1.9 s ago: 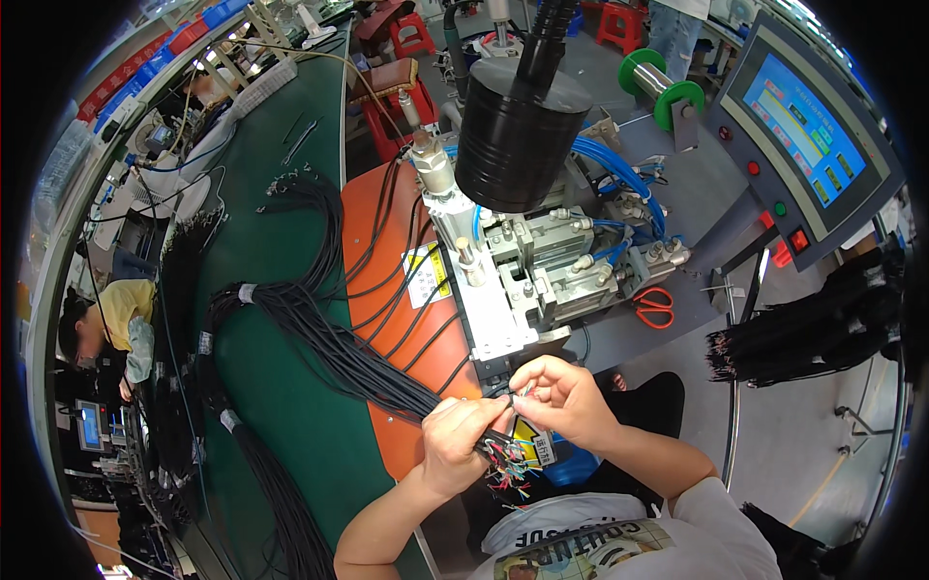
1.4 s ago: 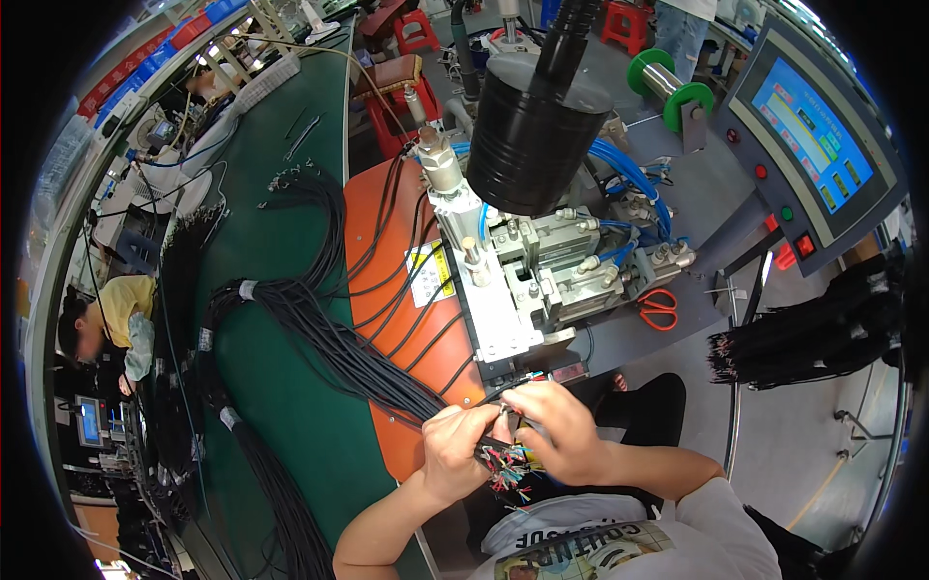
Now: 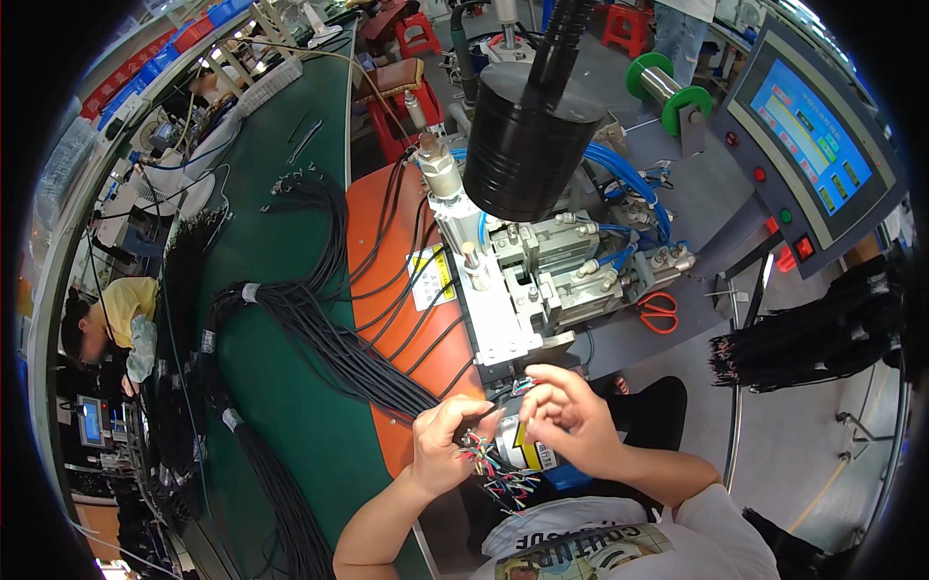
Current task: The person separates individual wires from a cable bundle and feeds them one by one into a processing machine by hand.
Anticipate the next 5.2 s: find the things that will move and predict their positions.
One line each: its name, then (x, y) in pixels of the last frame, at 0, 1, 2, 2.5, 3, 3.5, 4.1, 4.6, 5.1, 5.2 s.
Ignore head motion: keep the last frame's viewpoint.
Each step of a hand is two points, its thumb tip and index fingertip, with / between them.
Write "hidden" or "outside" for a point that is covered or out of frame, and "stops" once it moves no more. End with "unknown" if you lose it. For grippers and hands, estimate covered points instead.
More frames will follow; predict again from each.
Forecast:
left hand: (499, 418)/(487, 408) (510, 425)/(504, 417) (510, 428)/(509, 421) (507, 432)/(509, 430) (511, 432)/(505, 422) (505, 431)/(503, 427) (484, 427)/(469, 406) (501, 418)/(500, 408) (511, 423)/(508, 412) (510, 425)/(508, 413)
right hand: (530, 427)/(523, 391) (515, 431)/(500, 401) (530, 412)/(515, 408) (534, 418)/(521, 414) (521, 414)/(512, 409) (520, 417)/(519, 416) (505, 511)/(502, 495) (518, 413)/(512, 395) stops

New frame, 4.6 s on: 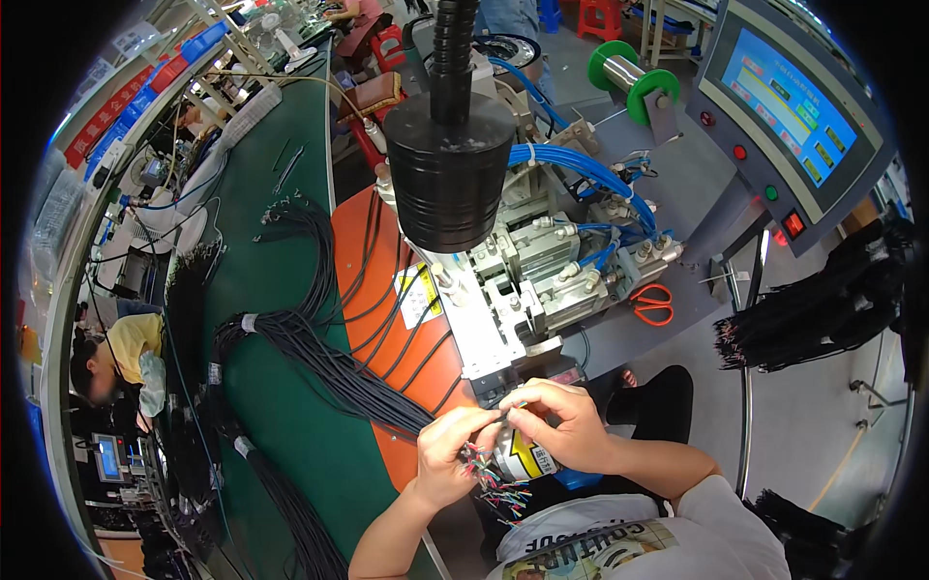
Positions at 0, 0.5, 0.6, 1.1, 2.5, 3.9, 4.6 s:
right hand: (514, 420)/(506, 403) (516, 416)/(509, 402) (512, 420)/(503, 403) (519, 417)/(503, 416) (513, 415)/(504, 400) (523, 487)/(520, 470) (502, 424)/(495, 406)

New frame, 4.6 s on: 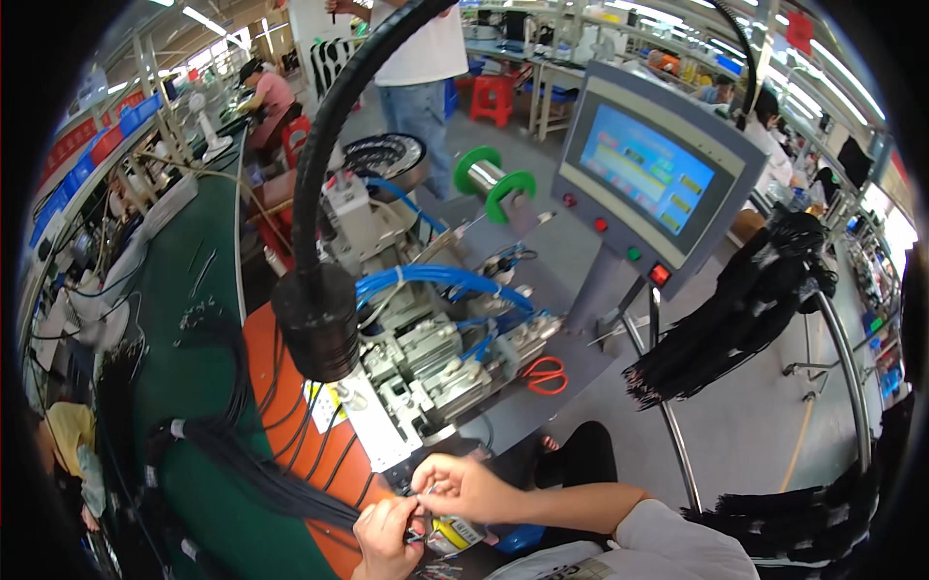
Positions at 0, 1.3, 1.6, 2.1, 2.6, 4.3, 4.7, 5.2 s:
left hand: (415, 517)/(416, 504) (419, 516)/(423, 507) (432, 518)/(429, 509) (413, 507)/(402, 488) (429, 505)/(421, 492) (428, 514)/(429, 504) (425, 509)/(424, 499) (425, 502)/(407, 487)
right hand: (423, 505)/(413, 490) (436, 500)/(425, 499) (437, 495)/(433, 493) (459, 568)/(449, 559) (444, 491)/(426, 477) (440, 496)/(427, 499) (438, 492)/(434, 493) outside

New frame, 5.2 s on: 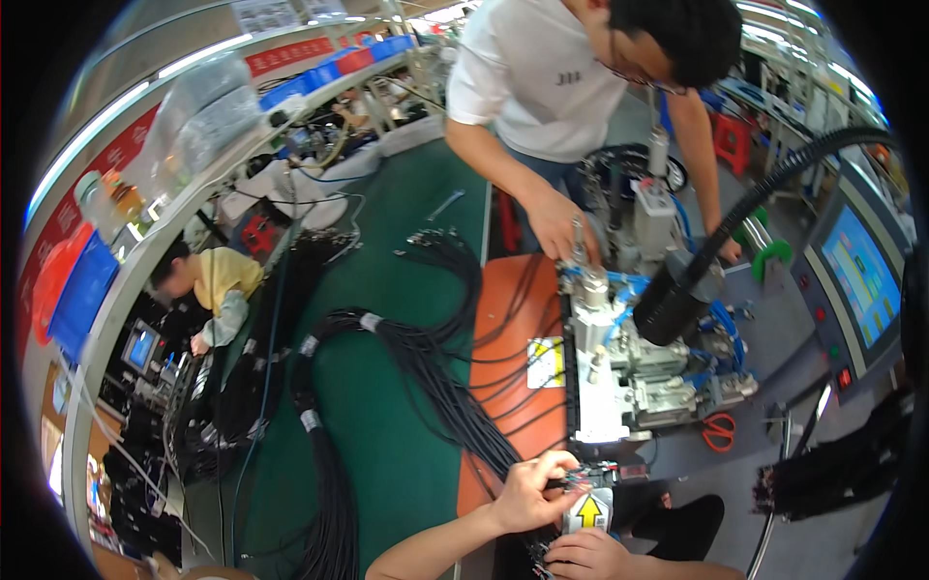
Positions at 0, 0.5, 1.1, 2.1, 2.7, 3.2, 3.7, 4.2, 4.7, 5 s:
bundle of black cables with colored wire ends: (440, 390) (441, 391) (453, 396) (462, 396) stops
left hand: (577, 487)/(572, 467) (578, 488)/(587, 475) (569, 483)/(572, 476) (569, 490)/(569, 485) (566, 492)/(571, 487) (567, 491)/(565, 471) (574, 487)/(576, 476) (571, 492)/(583, 478) stops
right hand: (560, 574)/(552, 568) (592, 489)/(591, 474) (586, 483)/(578, 472) (583, 491)/(582, 470) (588, 485)/(587, 480) (573, 550)/(580, 539) (591, 484)/(592, 452) (592, 481)/(590, 470) (588, 493)/(586, 472) (599, 481)/(588, 475)

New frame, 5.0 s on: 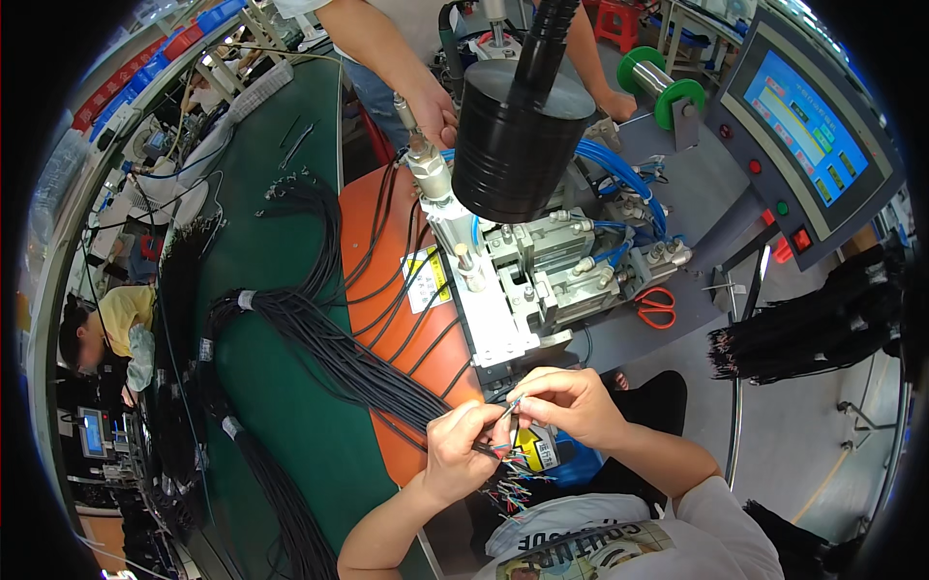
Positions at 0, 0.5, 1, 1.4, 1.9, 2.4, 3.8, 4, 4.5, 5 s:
left hand: (507, 422)/(503, 413) (506, 426)/(507, 418) (492, 410)/(479, 401) (497, 410)/(493, 396) (506, 420)/(504, 411) (502, 417)/(500, 409) (486, 400)/(478, 397) (500, 409)/(491, 406) (500, 416)/(499, 405) (504, 418)/(504, 409)
right hand: (526, 406)/(511, 401) (525, 411)/(523, 406) (524, 470)/(522, 451) (510, 403)/(506, 385) (510, 414)/(504, 392) (519, 405)/(500, 399) (516, 472)/(514, 458) (511, 470)/(510, 433) (522, 408)/(512, 399) (523, 398)/(510, 404)

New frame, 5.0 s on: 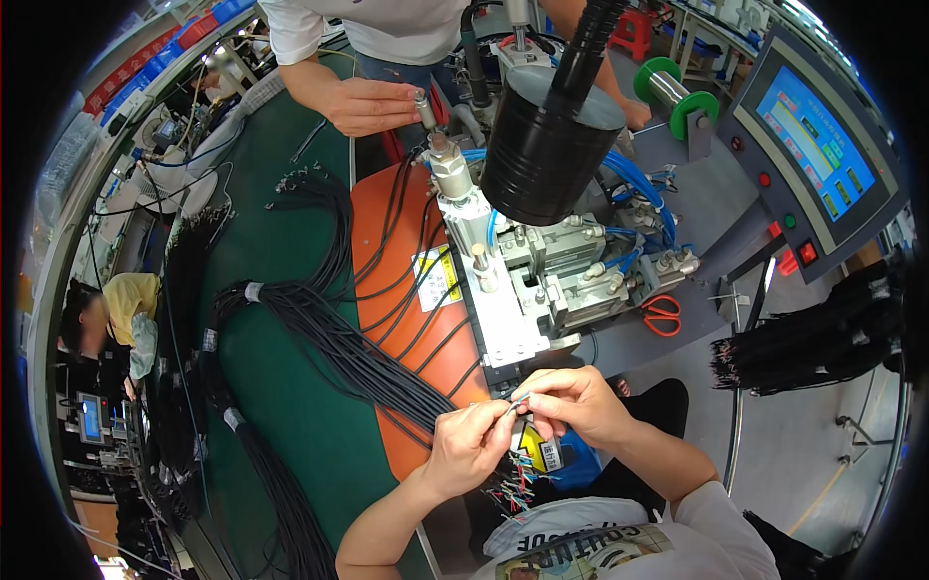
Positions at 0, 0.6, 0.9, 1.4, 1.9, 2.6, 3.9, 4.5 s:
bundle of black cables with colored wire ends: (350, 355) (349, 356) (347, 358) (350, 355) (349, 361) (370, 367) (354, 347) (356, 347)
left hand: (511, 419)/(512, 411) (514, 422)/(509, 420) (509, 421)/(502, 417) (505, 419)/(503, 414) (504, 424)/(507, 416) (461, 484)/(477, 433) (474, 419)/(515, 384) (482, 425)/(497, 397)
right hand: (532, 400)/(518, 405) (526, 409)/(521, 404) (522, 414)/(516, 401) (522, 413)/(516, 414) (528, 413)/(515, 410) (520, 491)/(518, 477) (528, 381)/(534, 393) (521, 384)/(529, 392)

